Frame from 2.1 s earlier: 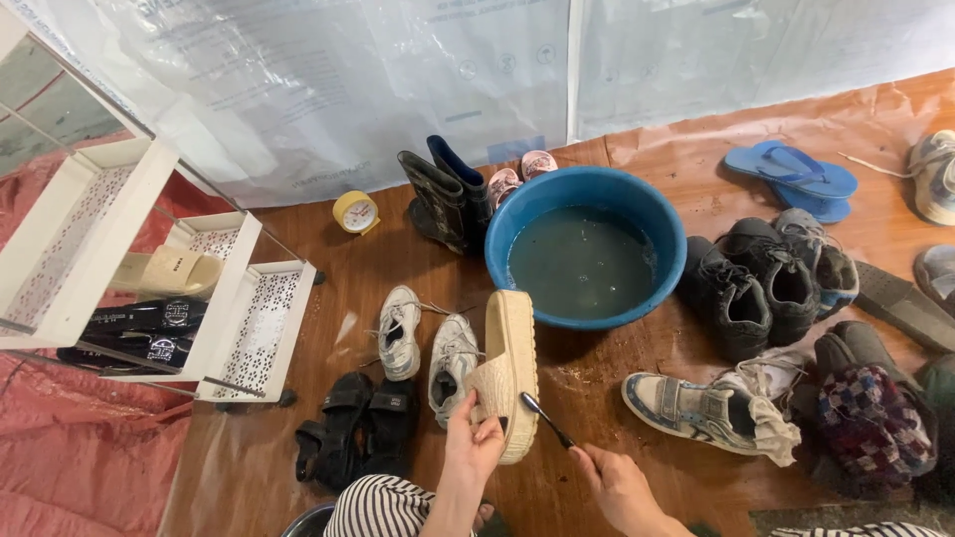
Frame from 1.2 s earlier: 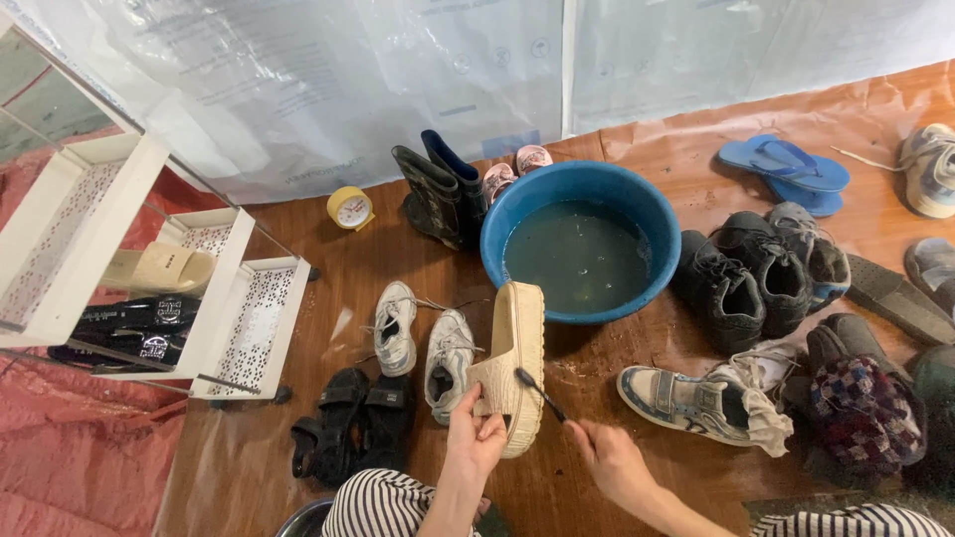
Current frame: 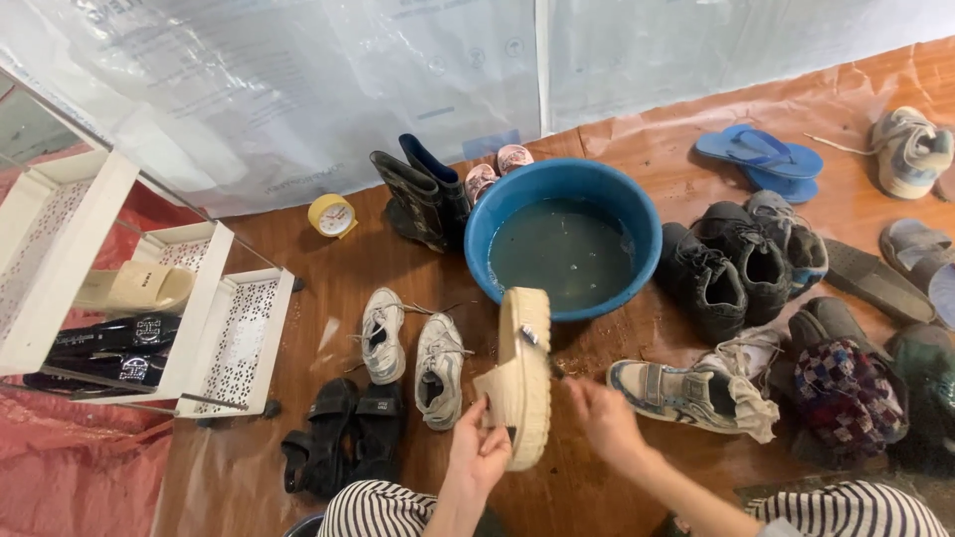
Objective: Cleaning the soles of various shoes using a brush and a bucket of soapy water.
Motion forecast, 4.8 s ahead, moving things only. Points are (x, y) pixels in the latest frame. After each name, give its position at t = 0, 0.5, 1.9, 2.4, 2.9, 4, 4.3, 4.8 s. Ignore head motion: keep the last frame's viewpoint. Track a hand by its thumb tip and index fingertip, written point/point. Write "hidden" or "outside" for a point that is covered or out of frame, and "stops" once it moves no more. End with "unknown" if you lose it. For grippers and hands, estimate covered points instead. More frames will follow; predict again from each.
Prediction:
beige slide sandal: (521, 379) (495, 362) (499, 371) (503, 371) (527, 385) (512, 373) (529, 384) (538, 389)
dark toothbrush: (546, 355) (532, 416) (542, 420) (547, 374) (567, 319) (543, 381) (562, 339) (578, 334)
left hand: (482, 402)/(491, 398) (459, 391)/(462, 389) (463, 396)/(465, 396) (470, 396)/(477, 391) (491, 408)/(500, 405) (473, 397)/(479, 397) (490, 406)/(501, 410) (494, 406)/(508, 405)
right hand: (570, 389)/(571, 412) (562, 445)/(568, 462) (570, 455)/(577, 473) (572, 403)/(575, 422) (586, 348)/(595, 370) (575, 408)/(583, 420) (587, 365)/(600, 382) (593, 368)/(588, 380)

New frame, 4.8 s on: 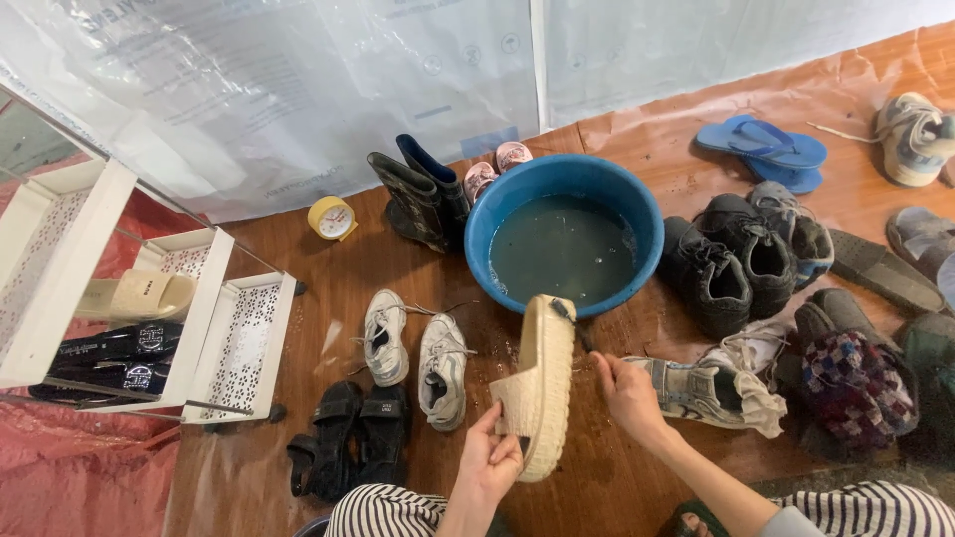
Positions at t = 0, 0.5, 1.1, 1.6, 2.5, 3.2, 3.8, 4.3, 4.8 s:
beige slide sandal: (539, 386) (503, 365) (522, 373) (536, 377) (506, 353) (510, 367) stops
dark toothbrush: (577, 330) (548, 403) (562, 344) (589, 306) (564, 334) (536, 388) (539, 376) (536, 401) (536, 383)
left hand: (495, 404)/(509, 403) (466, 392)/(466, 393) (486, 399)/(499, 396) (494, 405)/(501, 401) (466, 392)/(481, 392) (471, 393)/(474, 394) (477, 391)/(485, 393) stops
right hand: (593, 364)/(589, 376) (575, 441)/(577, 456) (588, 378)/(585, 383) (608, 337)/(609, 360) (593, 362)/(607, 377) (563, 417)/(572, 430) (568, 404)/(575, 419) (566, 434)/(570, 444) (566, 408)/(574, 419)

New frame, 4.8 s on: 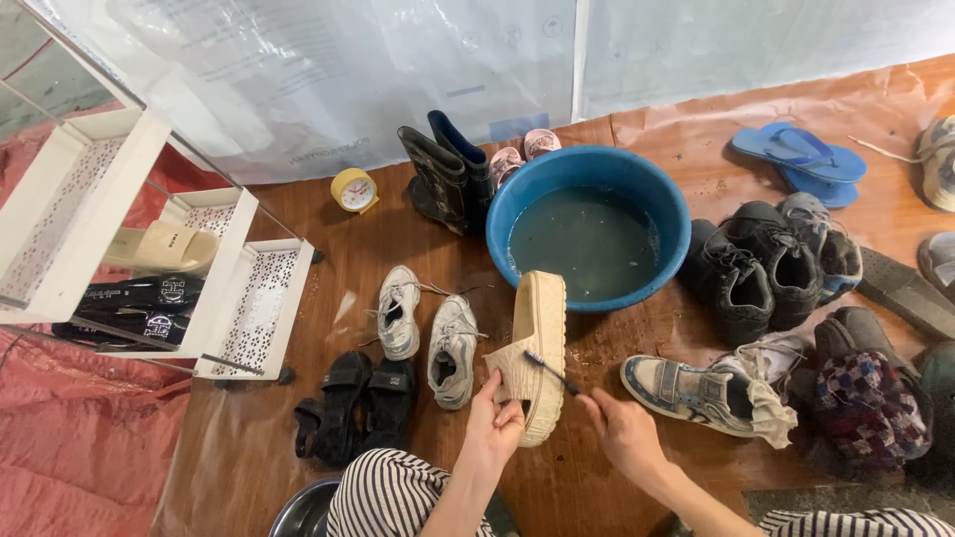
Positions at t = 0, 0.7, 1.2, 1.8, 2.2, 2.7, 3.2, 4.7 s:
dark toothbrush: (555, 374) (552, 381) (572, 362) (578, 362) (538, 387) (550, 381) (596, 347) (560, 399)
left hand: (497, 376)/(503, 380) (501, 369)/(522, 358) (496, 362)/(524, 353) (485, 361)/(524, 351) (476, 358)/(530, 351) (474, 357)/(532, 349) (454, 358)/(515, 348) (492, 378)/(490, 379)
right hand: (583, 402)/(590, 414) (583, 407)/(594, 412) (595, 390)/(599, 399) (602, 389)/(607, 404) (571, 407)/(581, 412) (580, 405)/(592, 412) (612, 386)/(610, 399) (592, 429)/(608, 443)

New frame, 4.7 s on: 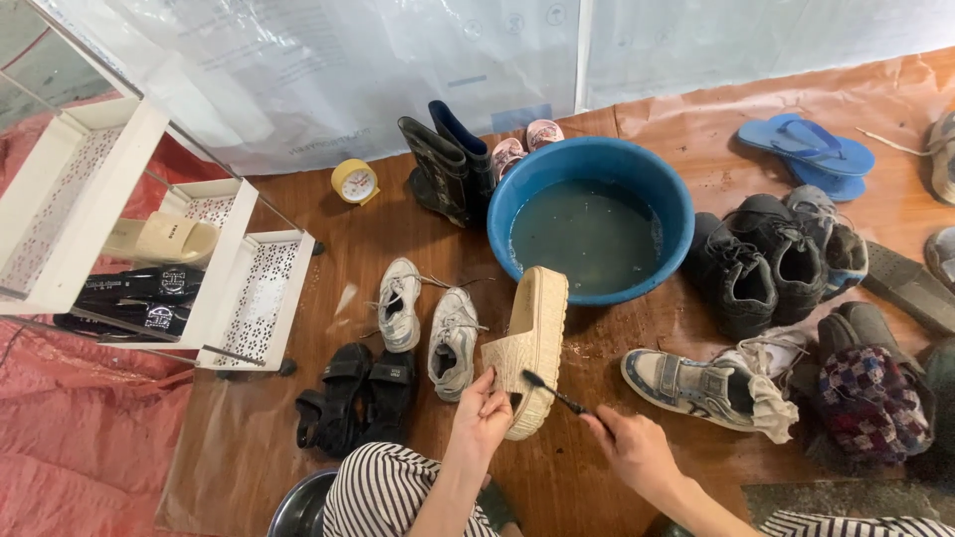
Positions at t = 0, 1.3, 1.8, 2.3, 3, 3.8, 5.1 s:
dark toothbrush: (557, 394) (565, 355) (555, 378) (557, 389) (564, 354) (538, 412) (564, 385)
right hand: (588, 423)/(604, 437) (587, 393)/(585, 413) (581, 414)/(579, 428) (585, 425)/(583, 440) (587, 395)/(588, 417) (569, 442)/(579, 450) (594, 406)/(603, 414)

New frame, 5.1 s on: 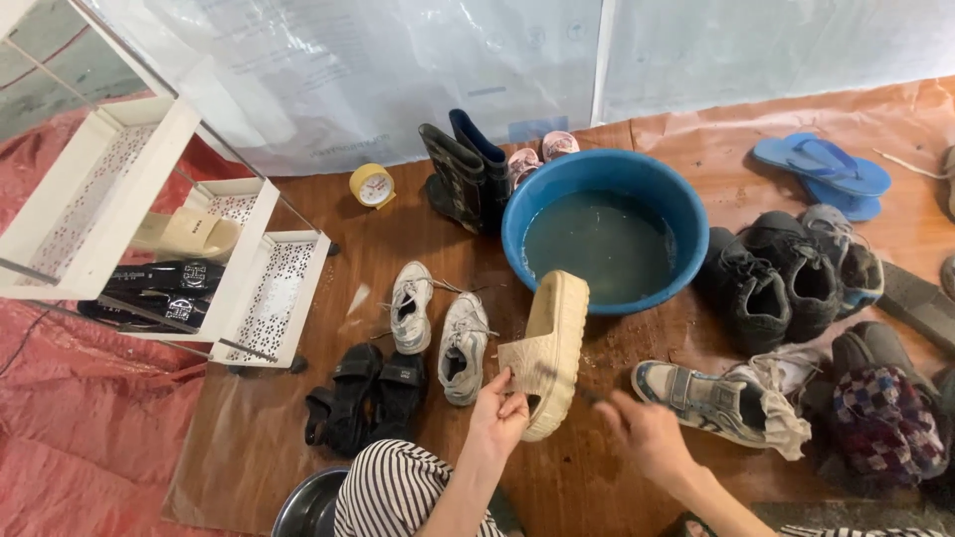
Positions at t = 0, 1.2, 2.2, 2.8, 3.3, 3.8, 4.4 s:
beige slide sandal: (548, 354) (556, 361) (553, 438) (566, 429) (565, 410) (581, 414) (624, 435)
dark toothbrush: (573, 386) (594, 368) (621, 423) (634, 427) (640, 413) (702, 406) (760, 387)
left hand: (505, 372)/(504, 373) (509, 378)/(509, 377) (547, 430)/(536, 418) (523, 416)/(512, 383) (553, 406)/(527, 394) (576, 417)/(548, 384) (613, 430)/(611, 389)
right hand: (603, 408)/(611, 416) (625, 391)/(637, 396) (653, 435)/(669, 438) (665, 441)/(671, 429) (666, 427)/(679, 419) (697, 425)/(707, 424) (751, 434)/(762, 428)

